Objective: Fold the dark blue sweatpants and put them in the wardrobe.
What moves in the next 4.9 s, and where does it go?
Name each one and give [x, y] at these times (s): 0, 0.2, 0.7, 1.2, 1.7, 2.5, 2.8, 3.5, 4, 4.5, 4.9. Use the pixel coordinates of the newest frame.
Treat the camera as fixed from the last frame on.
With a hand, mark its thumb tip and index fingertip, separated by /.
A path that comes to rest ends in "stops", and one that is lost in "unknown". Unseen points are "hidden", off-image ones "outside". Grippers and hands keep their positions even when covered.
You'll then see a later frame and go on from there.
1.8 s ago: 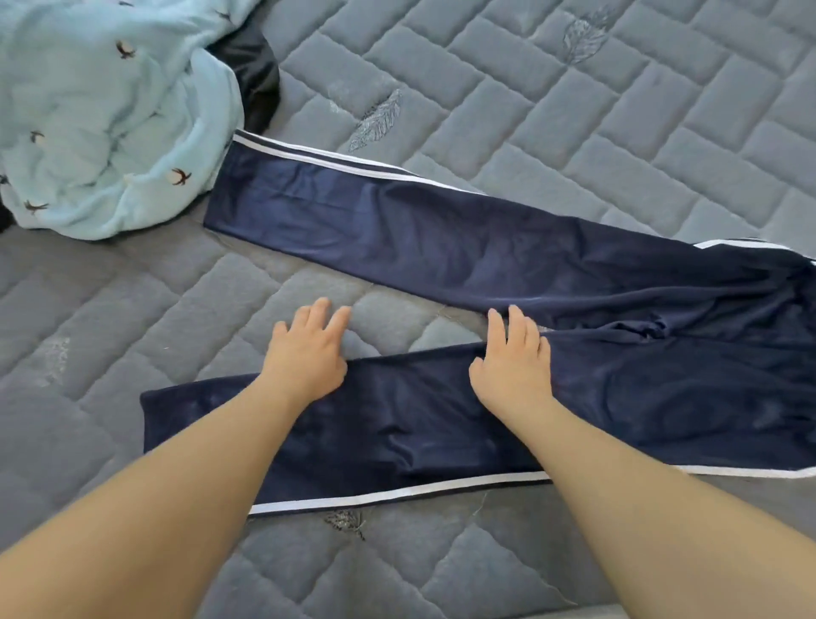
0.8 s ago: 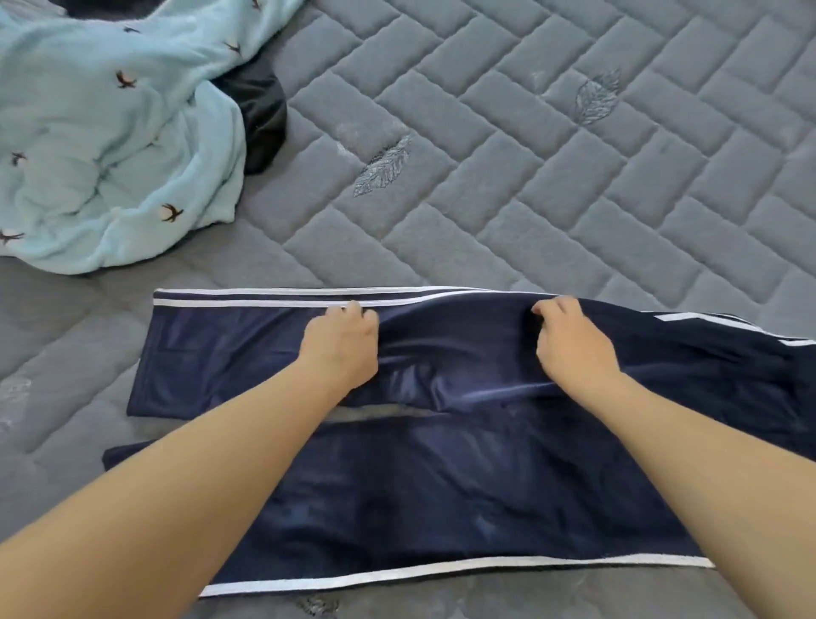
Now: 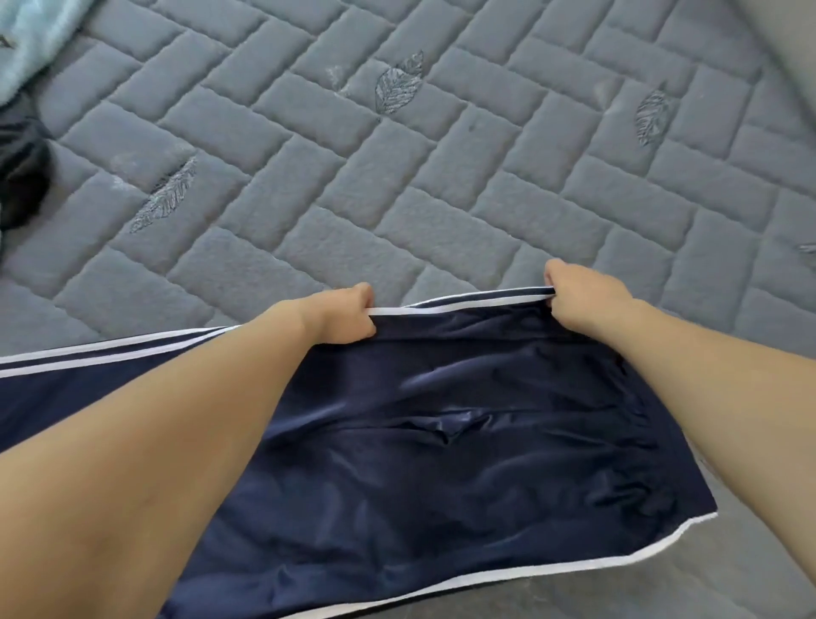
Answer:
dark blue sweatpants with white stripes: [351, 434] [376, 435] [411, 425] [401, 443] [362, 417] [365, 403] [365, 403] [322, 424] [293, 465] [325, 478] [305, 490]
left hand: [365, 327]/[363, 316] [340, 260]/[332, 241] [467, 354]/[450, 306] [472, 394]/[478, 355] [355, 441]/[337, 452] [174, 552]/[157, 496] outside outside/[15, 345] outside outside [407, 508]/[391, 480]
right hand: [562, 296]/[555, 287] [576, 250]/[565, 227] [622, 286]/[647, 295] [652, 420]/[687, 445] [499, 540]/[525, 482] [295, 553]/[322, 488] outside/[141, 544] [230, 324]/[219, 278] [194, 504]/[189, 499] [242, 599]/[243, 568] [496, 345]/[506, 353]

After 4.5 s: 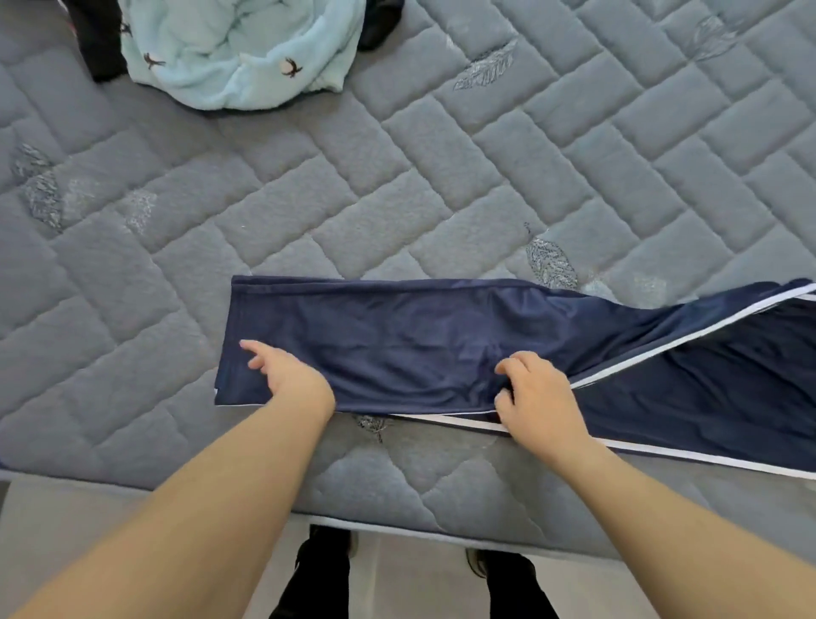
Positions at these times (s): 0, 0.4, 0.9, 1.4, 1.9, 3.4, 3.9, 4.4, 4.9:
dark blue sweatpants with white stripes: [535, 345] [484, 355] [537, 356] [559, 350] [662, 398] [546, 357] [482, 359] [429, 356] [508, 357]
left hand: [291, 385]/[279, 374] [634, 382]/[624, 358] [634, 407]/[628, 409] [633, 442]/[624, 438] [804, 357]/[777, 337] [455, 332]/[447, 291] [276, 295]/[272, 286] [269, 275]/[262, 271] [328, 249]/[338, 249]
right hand: [508, 388]/[501, 372] [749, 291]/[734, 306] outside outside outside [562, 353]/[601, 322] [380, 344]/[417, 310] [250, 412]/[276, 371] [370, 351]/[375, 343]

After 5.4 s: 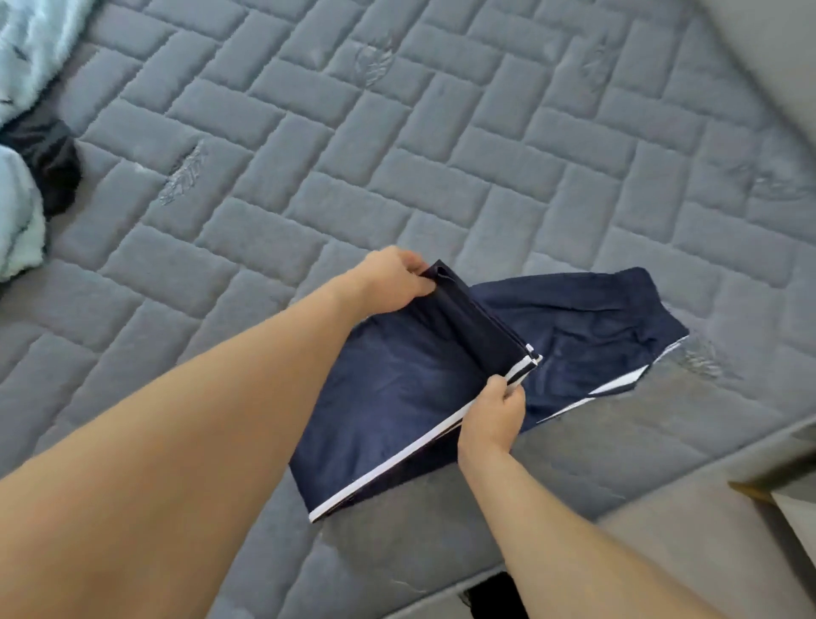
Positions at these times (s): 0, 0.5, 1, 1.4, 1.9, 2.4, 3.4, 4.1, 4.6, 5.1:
dark blue sweatpants with white stripes: [440, 370] [563, 348] [520, 355] [514, 363] [536, 353] [595, 334] [598, 333] [608, 342] outside hidden
left hand: [430, 285]/[427, 291] [634, 255]/[624, 264] [480, 303]/[460, 292] [368, 337]/[355, 339] [417, 300]/[422, 282] [619, 246]/[608, 249] [631, 244]/[623, 242] [668, 281]/[639, 282] unknown
right hand: [497, 383]/[490, 395] [653, 366]/[638, 369] [556, 390]/[553, 405] [432, 443]/[429, 453] [471, 451]/[499, 454] [658, 362]/[667, 361] [714, 339]/[708, 344] [700, 341]/[671, 349] unknown

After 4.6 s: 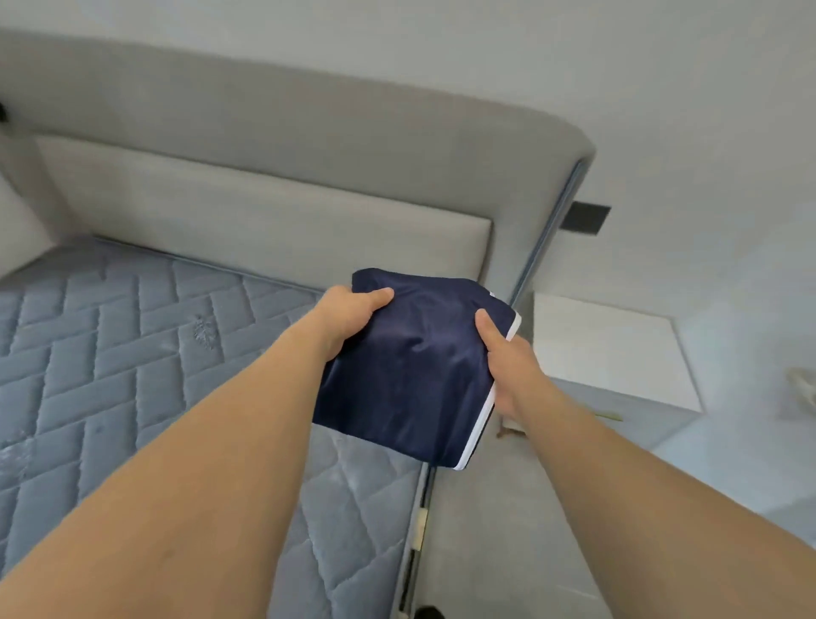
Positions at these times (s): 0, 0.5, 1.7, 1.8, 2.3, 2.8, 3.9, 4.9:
dark blue sweatpants with white stripes: [414, 364] outside hidden hidden hidden hidden hidden hidden

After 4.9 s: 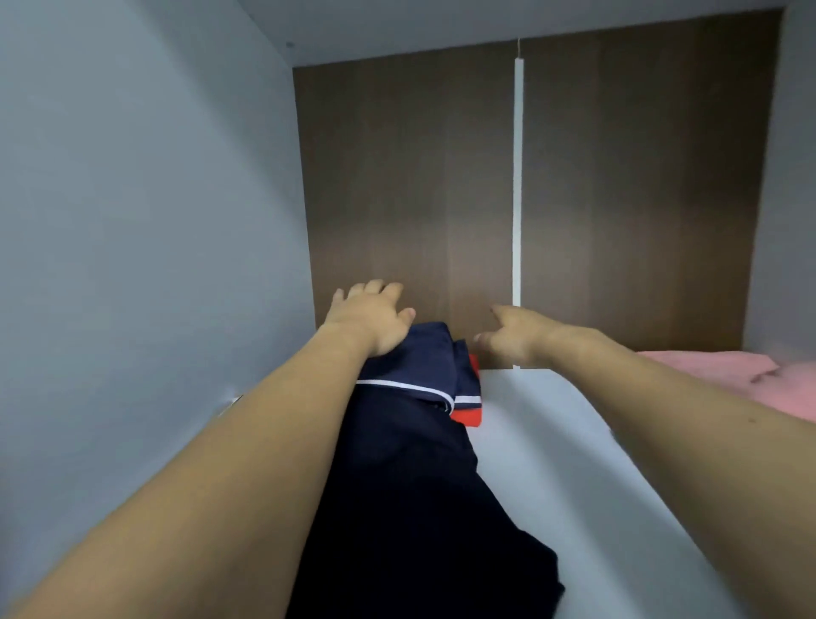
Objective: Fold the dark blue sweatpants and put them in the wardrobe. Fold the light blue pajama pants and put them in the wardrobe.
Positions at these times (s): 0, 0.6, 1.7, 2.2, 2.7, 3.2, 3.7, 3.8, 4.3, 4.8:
left hand: [410, 307]/[395, 283] [666, 313]/[633, 267] unknown
right hand: [478, 333]/[492, 312] [815, 365]/outside unknown

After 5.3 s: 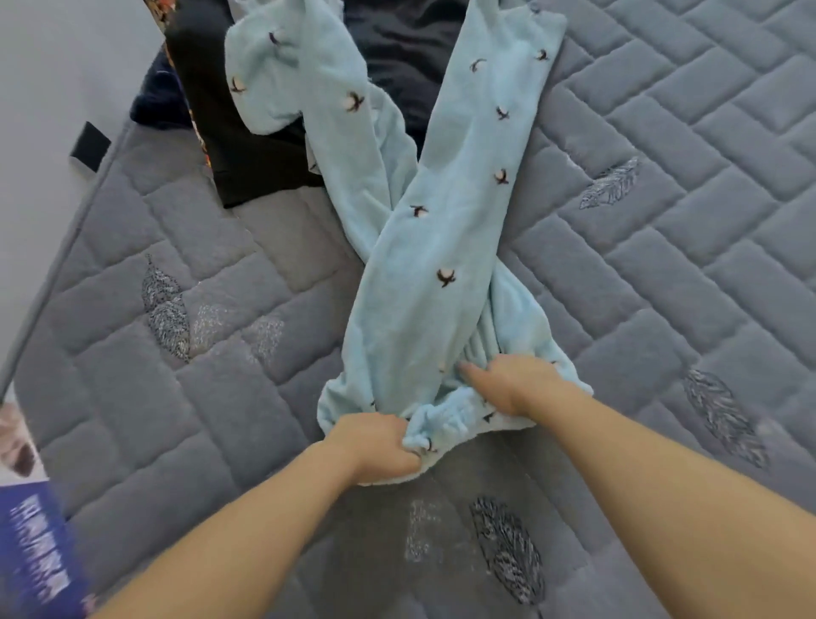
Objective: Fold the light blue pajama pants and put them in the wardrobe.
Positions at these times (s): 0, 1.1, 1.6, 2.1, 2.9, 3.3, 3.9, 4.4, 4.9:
light blue patterned pajama pants: [427, 294] hidden hidden outside [507, 407] [723, 422] [651, 415] [622, 431] [498, 403]

